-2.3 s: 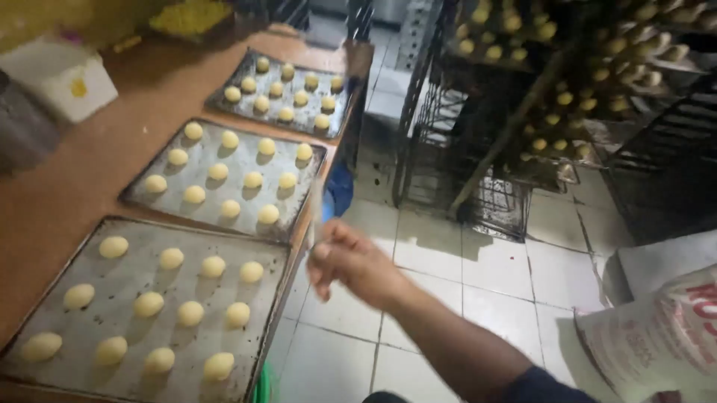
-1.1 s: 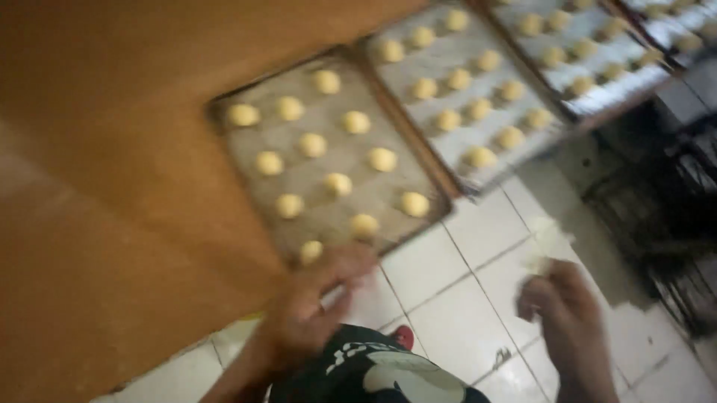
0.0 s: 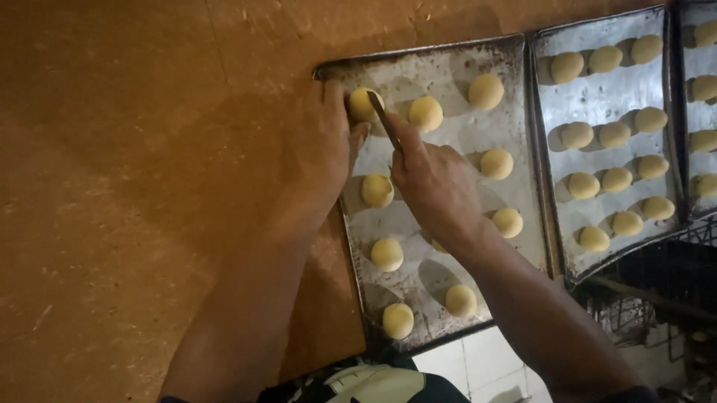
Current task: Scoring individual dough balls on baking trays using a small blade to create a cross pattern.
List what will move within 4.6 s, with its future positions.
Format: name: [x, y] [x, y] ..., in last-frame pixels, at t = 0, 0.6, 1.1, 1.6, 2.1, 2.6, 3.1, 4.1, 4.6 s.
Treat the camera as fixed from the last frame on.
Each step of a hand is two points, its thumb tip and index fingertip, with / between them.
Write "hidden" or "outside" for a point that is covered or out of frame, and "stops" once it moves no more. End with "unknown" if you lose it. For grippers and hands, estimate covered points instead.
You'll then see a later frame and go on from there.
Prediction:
small metal blade: [383, 119] [399, 122] [403, 137] [408, 103] [432, 116] [394, 181] [407, 205] [391, 137] [392, 236]
dark stained baking tray of dough balls: [431, 193] [434, 193] [436, 191] [440, 192] [437, 194] [456, 189] [447, 198] [444, 198] [445, 209]
left hand: [375, 114]/[339, 89] [363, 119]/[351, 75] [369, 112]/[362, 89] [385, 115]/[375, 86] [384, 111]/[371, 87] [387, 195]/[374, 166] [374, 179]/[379, 155] [384, 161]/[368, 139] [359, 253]/[338, 222]
right hand: [396, 154]/[390, 119] [420, 157]/[411, 121] [423, 167]/[414, 133] [431, 132]/[419, 101] [455, 152]/[449, 125] [415, 221]/[410, 184] [432, 244]/[418, 205] [417, 183]/[404, 150] [420, 274]/[405, 240]

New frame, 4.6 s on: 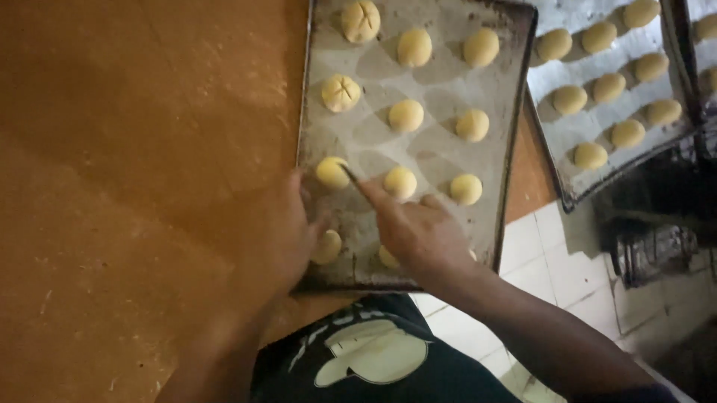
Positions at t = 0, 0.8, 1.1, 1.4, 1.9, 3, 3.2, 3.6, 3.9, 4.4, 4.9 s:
small metal blade: [352, 176] [363, 209] [340, 173] [369, 205] [331, 156] [348, 258] [320, 247] [349, 254] [311, 243] [471, 87] [424, 30]
left hand: [330, 203]/[302, 175] [329, 182]/[317, 161] [346, 189]/[303, 160] [332, 180]/[319, 159] [335, 177]/[317, 164] [314, 252]/[292, 234] [320, 249]/[288, 238] [313, 249]/[292, 231] [326, 246]/[297, 237] [398, 152]/[383, 118] [414, 71]/[402, 52]
right hand: [389, 211]/[363, 176] [392, 242]/[364, 205] [375, 214]/[350, 183] [399, 222]/[364, 198] [378, 187]/[347, 161] [388, 293]/[363, 267] [361, 272]/[329, 250] [399, 293]/[365, 260] [361, 266]/[328, 254] [474, 120]/[478, 80] [452, 80]/[436, 38]

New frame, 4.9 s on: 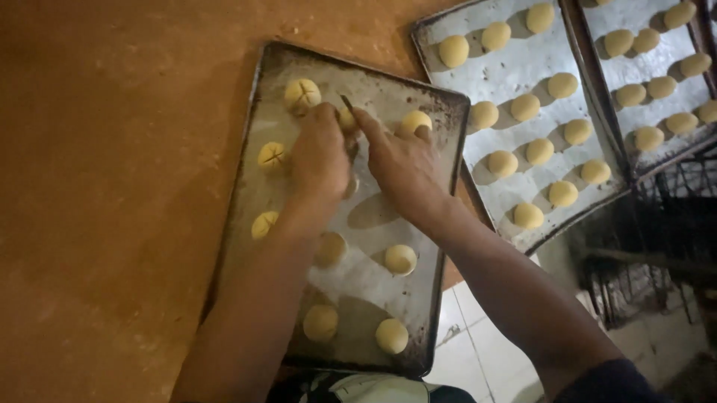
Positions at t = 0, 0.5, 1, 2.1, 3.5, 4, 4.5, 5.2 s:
small metal blade: [350, 107] [357, 111] [368, 115] [466, 165] [434, 208] [463, 234] [450, 222] [452, 218]
dark stained baking tray of dough balls: [338, 201] [338, 201] [338, 201] [336, 216] [334, 207] [337, 212] stops
left hand: [349, 140]/[335, 124] [355, 141]/[337, 114] [361, 141]/[344, 116] [414, 150]/[412, 124] [406, 225]/[389, 201] [401, 208]/[395, 191] [404, 205]/[392, 191] [410, 213]/[392, 195]
right hand: [382, 151]/[361, 115] [388, 150]/[366, 117] [400, 153]/[379, 122] [489, 196]/[478, 168] [463, 236]/[449, 218] [488, 256]/[469, 237] [481, 247]/[456, 224] [486, 250]/[459, 227]

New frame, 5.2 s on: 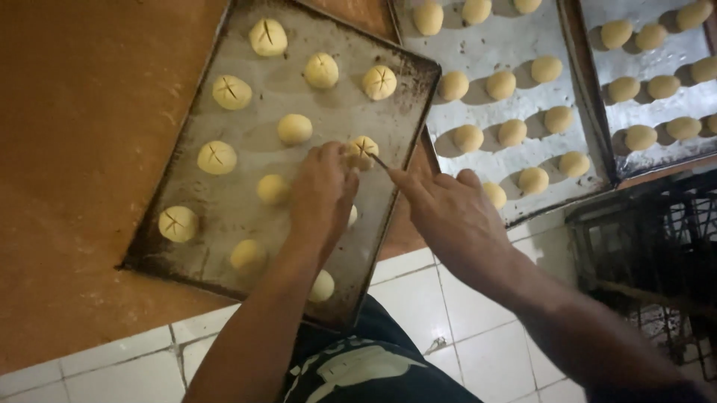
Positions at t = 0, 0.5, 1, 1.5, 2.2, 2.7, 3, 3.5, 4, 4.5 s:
small metal blade: [381, 163] [283, 119] [287, 118] [305, 128] [274, 199] [291, 208] [261, 175] [281, 180] [343, 209] [337, 207]
left hand: [356, 167]/[339, 145] [295, 146]/[274, 130] [305, 143]/[280, 124] [300, 141]/[282, 118] [276, 216]/[248, 190] [273, 204]/[262, 178] [279, 201]/[260, 181] [286, 196]/[260, 176] [307, 225]/[290, 198] [344, 226]/[321, 208]
right hand: [415, 203]/[386, 172] [318, 152]/[294, 131] [321, 152]/[299, 131] [335, 155]/[314, 133] [308, 226]/[286, 205] [318, 243]/[301, 219] [298, 212]/[279, 191] [312, 206]/[292, 188] [371, 250]/[354, 225] [370, 248]/[349, 219]

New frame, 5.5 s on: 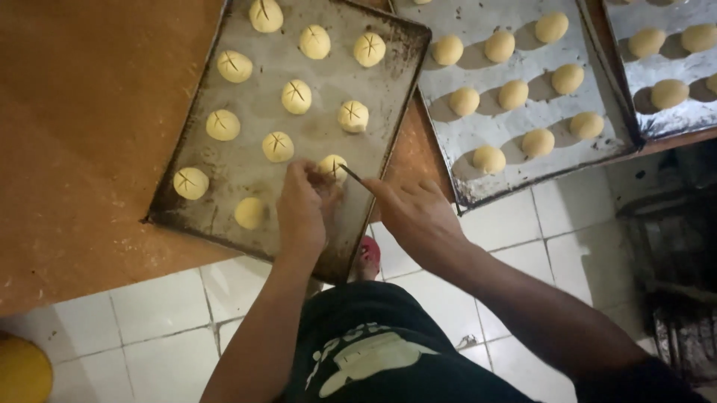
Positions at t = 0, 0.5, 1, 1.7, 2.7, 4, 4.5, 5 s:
small metal blade: [354, 176] [337, 171] [246, 212] [241, 221] [263, 229] [303, 235] [307, 237] [422, 253]
left hand: [335, 179]/[310, 158] [333, 177]/[313, 167] [257, 225]/[225, 205] [247, 220]/[220, 199] [240, 215]/[219, 202] [321, 241]/[292, 232] [320, 244]/[289, 230] [313, 239]/[292, 234]
right hand: [385, 201]/[362, 178] [372, 200]/[351, 183] [277, 242]/[260, 224] [263, 255]/[249, 234] [284, 269]/[272, 243] [337, 266]/[322, 254] [342, 264]/[324, 249] [446, 286]/[436, 254]

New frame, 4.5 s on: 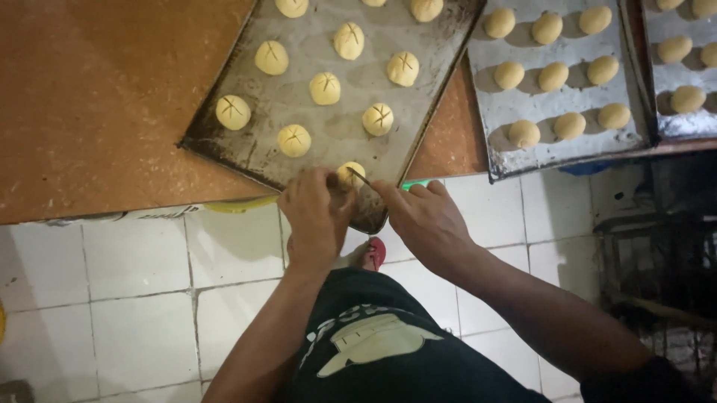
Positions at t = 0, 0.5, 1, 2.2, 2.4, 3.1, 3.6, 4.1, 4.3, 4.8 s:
small metal blade: [361, 178] [473, 207] [600, 66] outside outside outside outside outside outside outside
left hand: [359, 196]/[331, 177] [350, 192]/[331, 183] [481, 58]/[481, 47] outside outside outside outside outside outside outside
right hand: [391, 210]/[377, 192] [492, 241]/[487, 208] [597, 101]/[598, 83] outside outside outside outside outside outside outside

